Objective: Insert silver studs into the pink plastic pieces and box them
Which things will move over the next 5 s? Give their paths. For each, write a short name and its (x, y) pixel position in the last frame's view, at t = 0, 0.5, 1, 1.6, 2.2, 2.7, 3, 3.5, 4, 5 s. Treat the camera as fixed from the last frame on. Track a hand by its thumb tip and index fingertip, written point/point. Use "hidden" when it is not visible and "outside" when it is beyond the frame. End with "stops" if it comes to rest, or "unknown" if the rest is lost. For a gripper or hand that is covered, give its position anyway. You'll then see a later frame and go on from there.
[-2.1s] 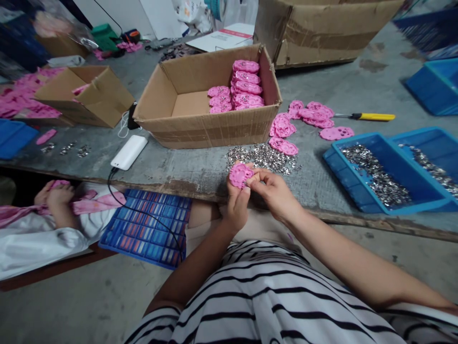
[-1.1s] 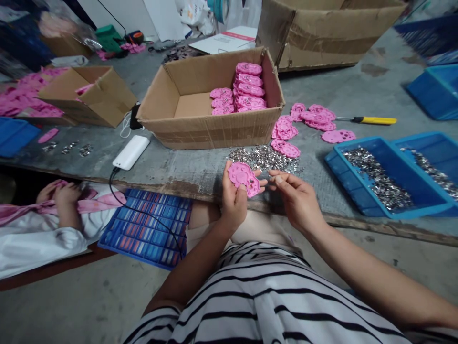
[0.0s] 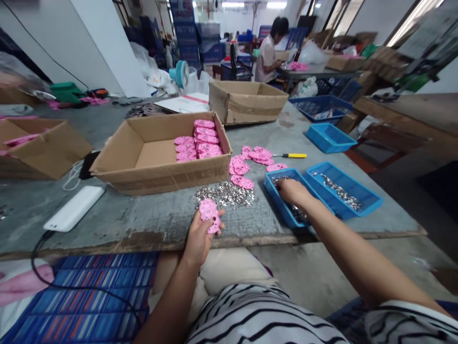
blue tray with many silver studs: (290, 198) (287, 197) (291, 195) (284, 197) (284, 198) (300, 198) (305, 196) stops
right hand: (281, 190)/(277, 192) (274, 191)/(274, 193) (311, 183)/(319, 186) (285, 186)/(281, 184) (275, 194)/(273, 196) (293, 186)/(290, 187) (294, 186)/(294, 186) (295, 183)/(300, 185) (296, 182)/(300, 186) (258, 198)/(267, 199)

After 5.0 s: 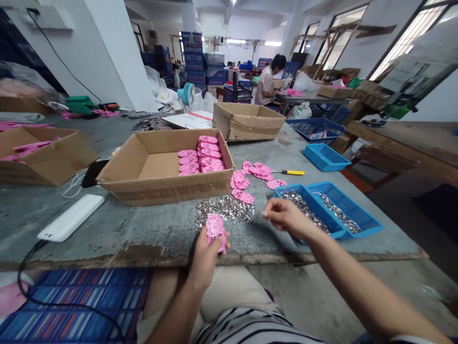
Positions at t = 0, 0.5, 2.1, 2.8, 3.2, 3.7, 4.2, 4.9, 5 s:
left hand: (226, 235)/(220, 226) (227, 239)/(216, 229) (217, 236)/(211, 229) (220, 235)/(213, 227) (218, 231)/(212, 226) (215, 225)/(214, 217) (211, 221)/(212, 207) (212, 221)/(216, 210) (212, 223)/(217, 214)
right hand: (259, 214)/(268, 215) (224, 240)/(233, 238) (262, 212)/(264, 215) (287, 204)/(284, 206) (220, 233)/(226, 232) (222, 226)/(228, 232) (219, 230)/(227, 237) (224, 228)/(231, 225) (243, 210)/(247, 209)

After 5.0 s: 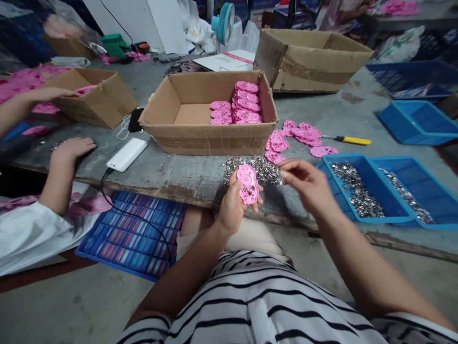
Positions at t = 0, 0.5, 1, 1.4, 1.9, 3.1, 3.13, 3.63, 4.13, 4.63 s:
pink oval plastic piece: (248, 183) (244, 182) (242, 182) (243, 185) (244, 186) (239, 190) (239, 190) (229, 181) (231, 179) (233, 178)
blue tray with many silver studs: (361, 189) (350, 188) (336, 190) (335, 191) (339, 191) (350, 189) stops
left hand: (246, 178)/(250, 171) (252, 190)/(245, 176) (250, 190)/(245, 176) (253, 190)/(247, 179) (254, 191)/(249, 182) (254, 195)/(246, 186) (254, 195)/(246, 186) (249, 186)/(232, 178) (213, 190)/(237, 170) (218, 195)/(237, 165)
right hand: (282, 172)/(286, 171) (320, 179)/(320, 184) (326, 186)/(324, 190) (325, 187)/(325, 193) (325, 186)/(324, 192) (248, 196)/(252, 199) (248, 196)/(253, 199) (243, 188)/(249, 191) (240, 185)/(246, 189) (240, 182)/(247, 188)

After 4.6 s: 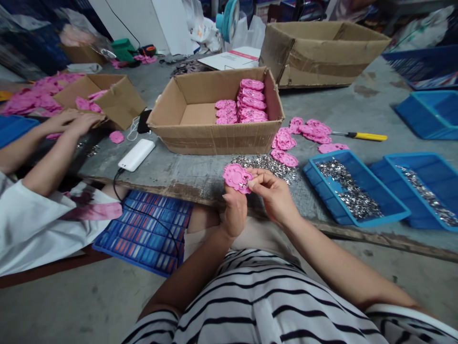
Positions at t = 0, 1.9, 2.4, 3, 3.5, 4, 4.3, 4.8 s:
pink oval plastic piece: (238, 178) (242, 182) (242, 182) (242, 182) (240, 184) (246, 192) (245, 193) (236, 185)
blue tray with fewer silver studs: (422, 191) (389, 181) stops
left hand: (223, 194)/(242, 164) (248, 190)/(243, 176) (248, 190)/(243, 176) (248, 189)/(243, 176) (257, 189)/(245, 184) (260, 199)/(254, 190) (259, 202)/(253, 191) (248, 193)/(239, 184)
right hand: (245, 182)/(253, 188) (363, 176)/(366, 181) (367, 174)/(370, 177) (374, 166)/(381, 167) (256, 190)/(256, 196) (252, 197)/(257, 202) (249, 200)/(256, 205) (246, 193)/(254, 196)

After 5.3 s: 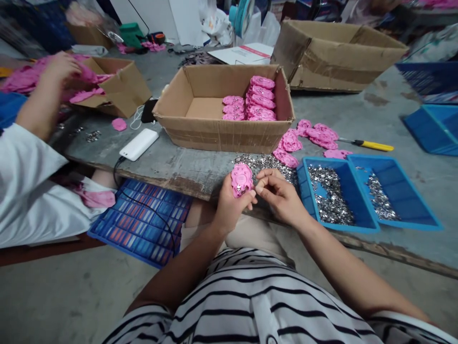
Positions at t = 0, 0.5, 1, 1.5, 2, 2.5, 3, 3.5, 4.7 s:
pink oval plastic piece: (242, 179) (253, 188) (256, 190) (255, 190) (252, 191) (228, 118) (265, 93) (265, 100) (265, 100)
left hand: (255, 192)/(246, 175) (252, 196)/(251, 167) (257, 197)/(259, 170) (262, 198)/(261, 183) (259, 196)/(255, 185) (235, 127)/(228, 113) (253, 96)/(264, 88) (258, 108)/(261, 103) (252, 180)/(248, 175)
right hand: (255, 186)/(258, 194) (259, 188)/(263, 193) (260, 192)/(262, 197) (261, 192)/(261, 197) (270, 179)/(271, 183) (254, 195)/(255, 204) (255, 199)/(256, 206) (252, 205)/(253, 208) (313, 174)/(311, 182)

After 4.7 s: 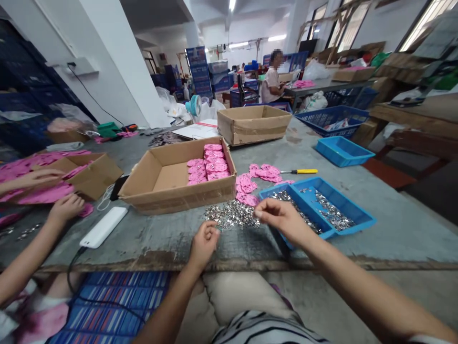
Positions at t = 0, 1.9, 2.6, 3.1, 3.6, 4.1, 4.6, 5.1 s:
pink oval plastic piece: (285, 183) (283, 178) (213, 225) (220, 234) stops
left hand: (220, 231)/(217, 226) (220, 232)/(218, 227) (218, 224)/(222, 222) (222, 232)/(225, 231) (223, 233)/(225, 229) (223, 234)/(226, 230) (225, 233)/(226, 229) (227, 232)/(227, 226)
right hand: (255, 215)/(258, 221) (273, 180)/(276, 178) (232, 232)/(235, 218) (257, 216)/(258, 207) (257, 216)/(254, 216) (260, 212)/(257, 215) stops

